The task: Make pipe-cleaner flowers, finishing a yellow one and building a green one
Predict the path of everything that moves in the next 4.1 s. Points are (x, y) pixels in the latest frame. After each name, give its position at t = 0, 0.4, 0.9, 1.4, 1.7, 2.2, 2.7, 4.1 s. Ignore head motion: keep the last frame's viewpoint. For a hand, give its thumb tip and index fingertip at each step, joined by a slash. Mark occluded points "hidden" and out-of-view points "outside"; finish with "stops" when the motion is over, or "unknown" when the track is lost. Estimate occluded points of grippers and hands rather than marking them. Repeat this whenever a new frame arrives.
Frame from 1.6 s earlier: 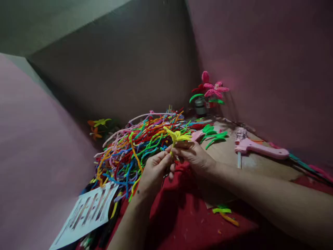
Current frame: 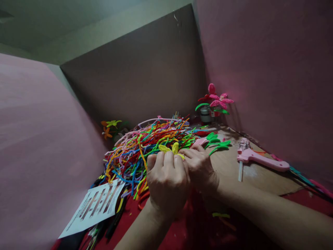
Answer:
left hand: (181, 158)/(180, 168) (180, 166)/(177, 158) (177, 169)/(178, 160) (184, 166)/(195, 166) (184, 155)/(189, 171) (189, 156)/(185, 168) (182, 173)/(185, 171) (191, 171)/(168, 141)
right hand: (180, 159)/(180, 165) (180, 156)/(184, 166) (179, 156)/(181, 166) (185, 154)/(181, 159) (185, 153)/(184, 160) (185, 155)/(182, 159) (183, 158)/(181, 160) (181, 160)/(186, 169)

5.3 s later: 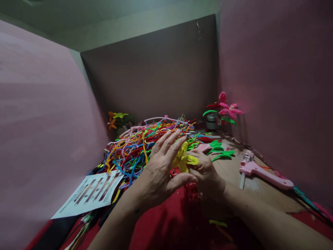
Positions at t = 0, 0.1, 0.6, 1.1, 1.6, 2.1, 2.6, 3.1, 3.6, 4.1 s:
yellow pipe-cleaner flower: (183, 158) (183, 158) (181, 160) (180, 161) (183, 151) (186, 150) (187, 151) (191, 143) (193, 142) (193, 145)
left hand: (193, 179)/(189, 140) (192, 177)/(189, 145) (182, 165)/(186, 139) (170, 149)/(179, 138) (165, 147)/(167, 144) (188, 160)/(190, 163) (190, 162)/(187, 164) (175, 152)/(178, 154) (186, 161)/(188, 159) (183, 161)/(186, 164)
right hand: (186, 163)/(187, 172) (185, 164)/(187, 173) (183, 166)/(185, 174) (178, 167)/(178, 176) (179, 162)/(179, 163) (189, 155)/(189, 161) (188, 156)/(189, 162) (187, 152)/(186, 155) (187, 149)/(189, 154) (187, 152)/(192, 160)

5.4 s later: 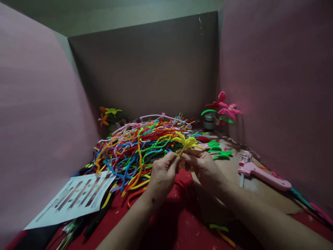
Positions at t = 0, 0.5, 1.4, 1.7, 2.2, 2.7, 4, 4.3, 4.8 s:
left hand: (180, 159)/(181, 168) (183, 158)/(185, 167) (182, 161)/(184, 164) (183, 164)/(182, 170) (183, 158)/(182, 168) (179, 159)/(184, 168) (176, 156)/(178, 162) (178, 159)/(179, 164) (180, 156)/(181, 166)
right hand: (183, 156)/(180, 158) (184, 156)/(181, 154) (183, 156)/(183, 156) (182, 157)/(181, 156) (182, 155)/(179, 157) (180, 157)/(177, 157) (179, 154)/(176, 154) (179, 155)/(176, 152) (182, 153)/(180, 154)

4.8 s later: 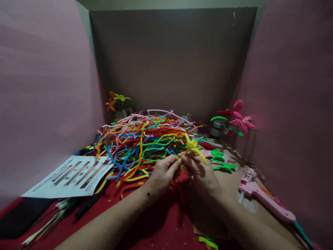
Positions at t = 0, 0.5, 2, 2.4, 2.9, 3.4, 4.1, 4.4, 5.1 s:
left hand: (183, 161)/(182, 171) (180, 158)/(181, 165) (182, 158)/(180, 164) (182, 164)/(182, 166) (176, 160)/(178, 163) (181, 159)/(179, 165) (182, 164)/(183, 165) (180, 160)/(181, 166) (182, 166)/(180, 170)

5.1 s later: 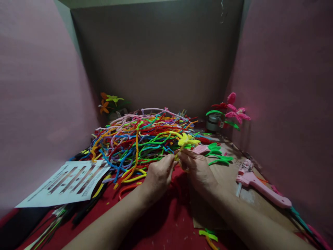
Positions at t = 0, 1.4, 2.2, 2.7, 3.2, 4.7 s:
yellow pipe-cleaner flower: (186, 141) (185, 142) (185, 143) (185, 143) (185, 142) (177, 153)
left hand: (177, 163)/(177, 167) (178, 160)/(177, 167) (177, 157)/(176, 166) (176, 157)/(179, 157) (177, 158)/(177, 168) (163, 156)/(164, 152)
right hand: (179, 154)/(180, 160) (179, 156)/(174, 155) (177, 158)/(172, 158) (179, 159)/(174, 155) (178, 158)/(178, 160) (172, 170)/(167, 172)

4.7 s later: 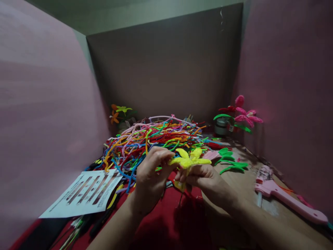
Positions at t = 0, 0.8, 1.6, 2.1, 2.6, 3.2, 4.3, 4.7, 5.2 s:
yellow pipe-cleaner flower: (189, 161) (192, 158) (192, 162) (192, 163) (193, 162) (192, 161) (183, 174) (184, 174) (204, 146)
left hand: (175, 165)/(176, 161) (169, 155)/(167, 154) (186, 170)/(186, 171) (197, 179)/(199, 186) (201, 183)/(204, 185) outside (199, 147)/(201, 138) (189, 140)/(190, 143) (194, 165)/(188, 163)
right hand: (185, 179)/(181, 182) (188, 171)/(184, 171) (195, 170)/(190, 176) (198, 168)/(192, 170) (195, 172)/(192, 175) (197, 167)/(192, 169) (194, 173)/(185, 175) (192, 177)/(186, 183) (196, 158)/(192, 157)

